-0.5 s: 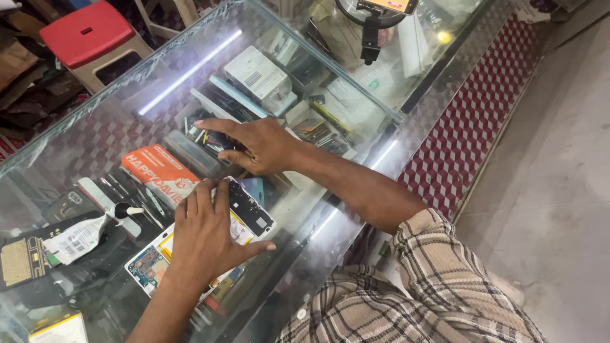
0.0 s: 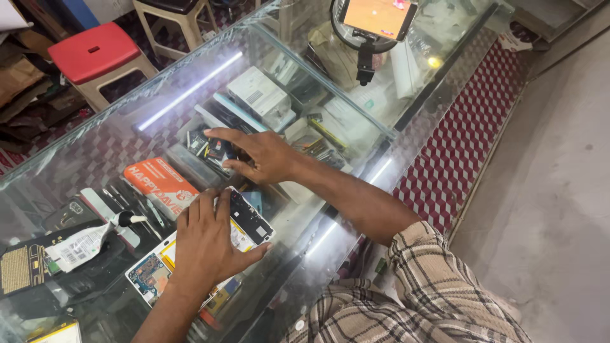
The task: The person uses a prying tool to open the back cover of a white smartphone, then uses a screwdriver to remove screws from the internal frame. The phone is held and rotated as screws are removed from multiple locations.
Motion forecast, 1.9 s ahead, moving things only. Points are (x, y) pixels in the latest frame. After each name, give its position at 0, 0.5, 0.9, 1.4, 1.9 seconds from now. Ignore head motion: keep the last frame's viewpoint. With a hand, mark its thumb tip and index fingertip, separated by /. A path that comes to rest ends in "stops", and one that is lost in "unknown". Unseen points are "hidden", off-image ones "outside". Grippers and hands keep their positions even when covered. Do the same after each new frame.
small flat black phone part: (221, 150) (218, 154) (220, 156) (212, 164) (209, 167)
right hand: (225, 168)/(209, 129) (223, 174)/(205, 138) (222, 172)/(200, 140) (221, 177)/(196, 155) (223, 181)/(195, 161)

